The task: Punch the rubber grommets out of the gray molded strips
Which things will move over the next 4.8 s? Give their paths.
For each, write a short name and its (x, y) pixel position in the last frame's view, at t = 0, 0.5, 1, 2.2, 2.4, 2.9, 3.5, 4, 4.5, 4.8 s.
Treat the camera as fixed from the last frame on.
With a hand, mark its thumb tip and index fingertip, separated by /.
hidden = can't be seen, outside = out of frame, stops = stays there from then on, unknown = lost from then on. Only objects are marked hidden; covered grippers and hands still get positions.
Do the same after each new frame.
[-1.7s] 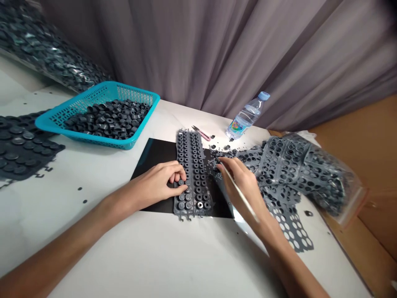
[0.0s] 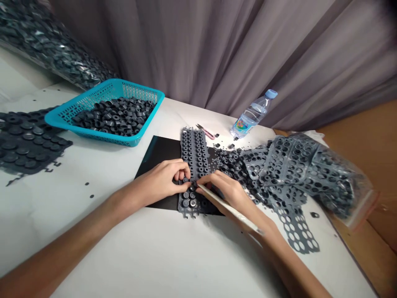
white craft knife: (230, 209) (226, 213) (222, 204) (221, 211) (220, 212) (243, 195) (226, 215) (226, 221) (218, 229) (255, 188)
left hand: (187, 183)/(187, 180) (186, 183)/(187, 181) (188, 183)/(187, 180) (187, 184)/(183, 181) (188, 184)/(182, 181) (187, 184)/(183, 181) (183, 191)/(180, 188) (185, 192)/(184, 187) stops
right hand: (200, 191)/(199, 186) (198, 189)/(195, 184) (209, 174)/(207, 165) (191, 190)/(192, 189) (191, 190)/(192, 188) (224, 165)/(225, 158) (194, 196)/(193, 193) (192, 198)/(193, 196) (195, 190)/(191, 182) (236, 166)/(236, 164)

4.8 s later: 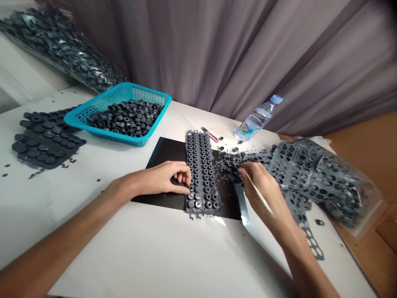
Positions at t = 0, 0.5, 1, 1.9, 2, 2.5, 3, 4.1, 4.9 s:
white craft knife: (258, 192) (237, 220) (236, 223) (234, 231) (239, 227) (242, 222) (235, 224) (235, 226) (264, 191)
left hand: (191, 192)/(188, 186) (196, 191)/(196, 187) (194, 190)/(195, 187) (194, 191)/(193, 189) (195, 191)/(193, 188) (195, 190)/(193, 189) (195, 190)/(192, 190) (195, 192)/(192, 190) (199, 188)/(196, 187)
right hand: (239, 169)/(239, 168) (206, 198)/(206, 195) (204, 200)/(204, 198) (204, 197)/(198, 189) (214, 187)/(209, 180) (211, 198)/(208, 193) (206, 200)/(202, 193) (207, 197)/(204, 195) (251, 172)/(250, 165)

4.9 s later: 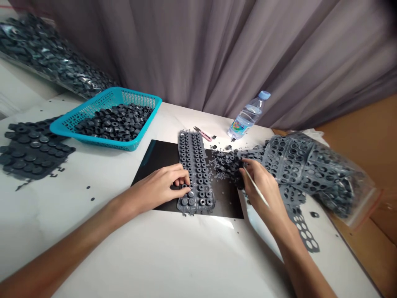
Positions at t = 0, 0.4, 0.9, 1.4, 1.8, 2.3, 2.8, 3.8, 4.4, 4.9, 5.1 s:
white craft knife: (256, 187) (241, 208) (229, 217) (224, 228) (244, 203) (227, 221) (224, 226) (227, 226) (221, 224) (246, 199) (226, 221)
right hand: (242, 168)/(242, 162) (213, 186)/(212, 183) (198, 200)/(198, 196) (195, 194)/(191, 189) (224, 175)/(221, 169) (198, 199)/(198, 196) (195, 195)/(190, 187) (200, 199)/(196, 196) (201, 189)/(196, 177) (225, 174)/(226, 163) (198, 194)/(195, 188)

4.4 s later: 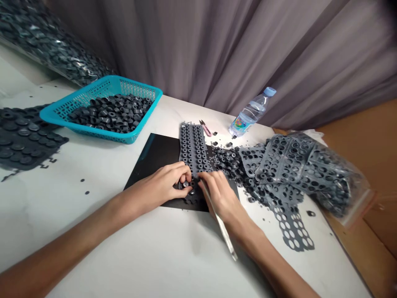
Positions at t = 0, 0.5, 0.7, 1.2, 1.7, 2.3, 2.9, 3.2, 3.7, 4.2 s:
white craft knife: (221, 222) (247, 197) (227, 219) (223, 221) (219, 226) (225, 217) (220, 222) (221, 216) (242, 206) (228, 225)
left hand: (190, 186)/(187, 183) (188, 184)/(186, 185) (183, 187)/(180, 184) (185, 187)/(181, 183) (186, 186)/(183, 183) (188, 187)/(182, 184) (186, 186)/(183, 184) (187, 185)/(181, 186) (186, 190)/(180, 187) (187, 193)/(180, 189)
right hand: (201, 185)/(196, 174) (227, 171)/(228, 160) (198, 190)/(195, 185) (193, 194)/(191, 192) (191, 192)/(188, 186) (197, 195)/(195, 190) (192, 194)/(188, 187) (204, 178)/(202, 170) (214, 181)/(214, 175) (194, 203)/(195, 199)

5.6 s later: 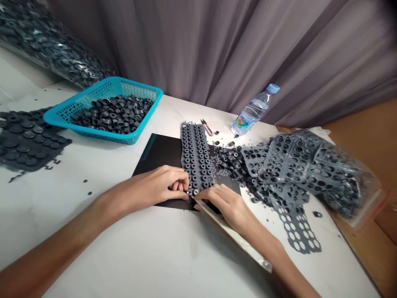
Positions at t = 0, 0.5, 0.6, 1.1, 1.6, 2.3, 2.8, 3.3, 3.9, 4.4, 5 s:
gray molded grommet strip: (197, 162) (198, 163) (197, 163) (197, 163) (196, 162) (198, 162) (198, 163) (197, 162) (198, 163) (197, 166) (205, 150)
white craft knife: (233, 233) (228, 234) (230, 233) (228, 235) (240, 218) (239, 231) (232, 240) (261, 213) (268, 196) (215, 210) (230, 194)
left hand: (190, 198)/(183, 192) (192, 197)/(183, 193) (191, 198)/(183, 193) (188, 196)/(183, 192) (191, 197)/(181, 194) (191, 193)/(190, 192) (195, 194)/(189, 193) (196, 194)/(189, 192) (191, 200)/(188, 197) (190, 132)/(190, 127) (191, 120)/(188, 117)
right hand: (200, 203)/(199, 203) (197, 200)/(196, 202) (198, 201)/(197, 202) (195, 200)/(191, 192) (222, 178)/(220, 169) (203, 203)/(203, 199) (201, 200)/(198, 193) (239, 175)/(238, 166) (251, 172)/(251, 173) (222, 183)/(225, 191) (236, 170)/(240, 167)

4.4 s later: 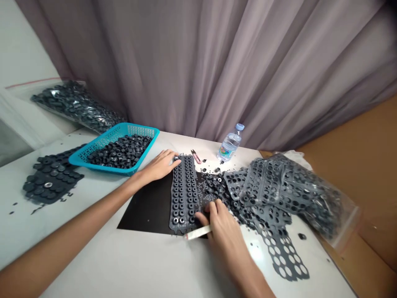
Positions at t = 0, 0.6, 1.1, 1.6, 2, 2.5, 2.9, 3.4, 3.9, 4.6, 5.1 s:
gray molded grommet strip: (185, 191) (191, 177) (175, 177) (173, 179) (173, 178) (175, 181) stops
white craft knife: (198, 233) (209, 215) (202, 143) (177, 147) (222, 190) (212, 210) (209, 213) (209, 215) (207, 221) (216, 210) (214, 211)
left hand: (179, 162)/(180, 158) (181, 152)/(179, 149) (158, 191)/(152, 183) (163, 192)/(159, 200) (176, 207)/(178, 200) (176, 207)/(181, 207) (176, 206)/(181, 206) (177, 211)/(183, 207) (176, 199)/(177, 202) (175, 193)/(182, 194) (175, 193)/(182, 196)
right hand: (204, 206)/(209, 214) (213, 194)/(216, 191) (202, 145)/(198, 142) (179, 144)/(175, 140) (206, 178)/(198, 186) (188, 204)/(186, 208) (188, 207)/(188, 209) (188, 209)/(187, 211) (187, 213)/(186, 216) (195, 197)/(195, 202) (193, 199)/(194, 203)

